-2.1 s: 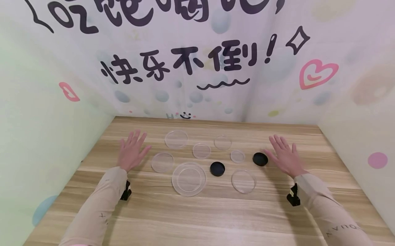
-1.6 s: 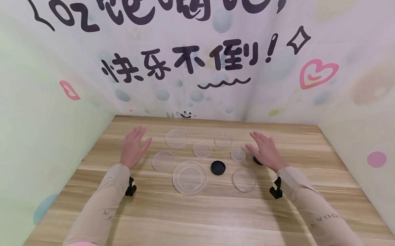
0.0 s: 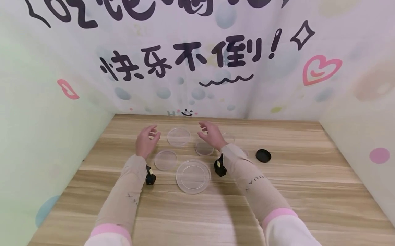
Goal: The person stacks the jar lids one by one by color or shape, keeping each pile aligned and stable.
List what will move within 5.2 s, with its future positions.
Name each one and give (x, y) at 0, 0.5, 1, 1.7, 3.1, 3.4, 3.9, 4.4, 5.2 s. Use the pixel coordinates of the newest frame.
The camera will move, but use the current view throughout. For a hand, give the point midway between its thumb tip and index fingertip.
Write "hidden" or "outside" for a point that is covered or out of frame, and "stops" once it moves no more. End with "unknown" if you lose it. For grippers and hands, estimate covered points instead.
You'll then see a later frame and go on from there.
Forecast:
large clear plastic lid: (179, 137) (179, 137) (179, 137) (178, 137) (175, 140) (174, 140) (175, 135) (180, 132) (186, 143)
left hand: (159, 129) (161, 131) (164, 134) (165, 137) (164, 140) (165, 139) (163, 135) (167, 132) (174, 138)
right hand: (198, 128) (191, 129) (189, 132) (187, 136) (186, 139) (185, 138) (186, 133) (191, 129) (197, 136)

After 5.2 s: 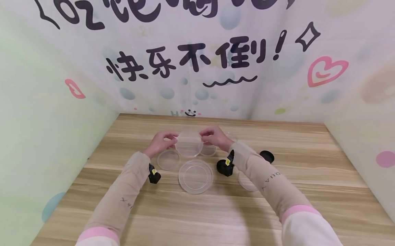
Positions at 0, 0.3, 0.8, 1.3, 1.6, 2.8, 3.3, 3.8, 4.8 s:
large clear plastic lid: (189, 143) (192, 151) (195, 165) (195, 170) (195, 171) (196, 176) (196, 176) (196, 177) (193, 177)
left hand: (177, 138) (180, 145) (185, 155) (186, 159) (186, 160) (186, 166) (187, 166) (187, 164) (178, 152)
right hand: (200, 137) (203, 143) (205, 155) (204, 159) (203, 159) (203, 165) (203, 165) (203, 163) (208, 145)

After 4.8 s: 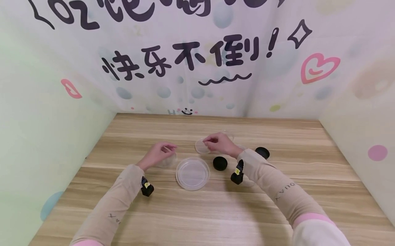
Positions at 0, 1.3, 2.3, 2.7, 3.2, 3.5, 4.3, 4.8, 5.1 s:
frosted clear plastic lid: (166, 160) (166, 160) (165, 158) (166, 158) (167, 158) (168, 156) (176, 155) (184, 159) (188, 162)
left hand: (174, 150) (157, 149) (156, 153) (157, 153) (158, 153) (159, 150) (167, 150) (175, 154) (179, 155)
right hand: (204, 143) (176, 145) (174, 152) (174, 152) (174, 152) (176, 149) (184, 147) (193, 152) (197, 155)

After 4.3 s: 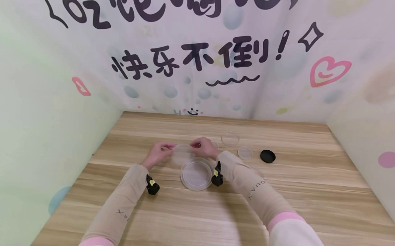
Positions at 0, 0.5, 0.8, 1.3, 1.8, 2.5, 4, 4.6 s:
frosted clear plastic lid: (183, 154) (191, 159) (194, 162) (197, 169) stops
left hand: (173, 149) (181, 153) (185, 155) (189, 160) (190, 163) (189, 165) (191, 156) (203, 152)
right hand: (190, 148) (198, 152) (202, 155) (205, 159) (206, 162) (206, 165) (214, 156) (231, 149)

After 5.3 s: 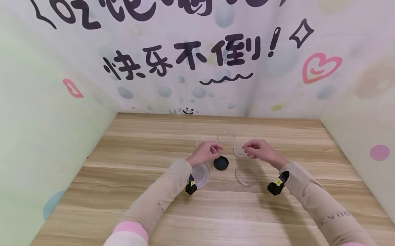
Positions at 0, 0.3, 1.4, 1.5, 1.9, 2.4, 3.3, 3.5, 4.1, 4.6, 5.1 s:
clear plastic lid: (247, 175) (247, 175) (247, 175) (247, 175) (247, 174) (247, 175) (241, 166) (239, 164) (228, 161) (214, 159) (202, 162)
left hand: (221, 152) (232, 155) (237, 164) (237, 165) (237, 167) (237, 168) (232, 158) (230, 156) (219, 152) (206, 151) (193, 154)
right hand: (243, 148) (247, 151) (251, 163) (251, 163) (251, 165) (251, 165) (248, 157) (246, 154) (235, 151) (221, 150) (209, 152)

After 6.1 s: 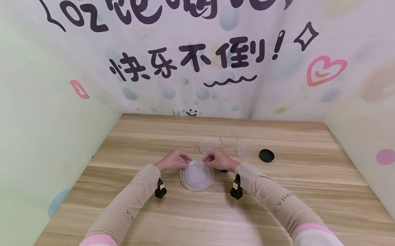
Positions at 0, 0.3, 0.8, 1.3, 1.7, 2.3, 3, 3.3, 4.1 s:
left hand: (189, 164) (189, 165) (189, 165) (189, 165) (189, 163) (195, 154) (207, 150) (214, 146) (222, 136)
right hand: (204, 163) (202, 164) (203, 165) (203, 164) (203, 163) (212, 158) (224, 153) (228, 145) (235, 133)

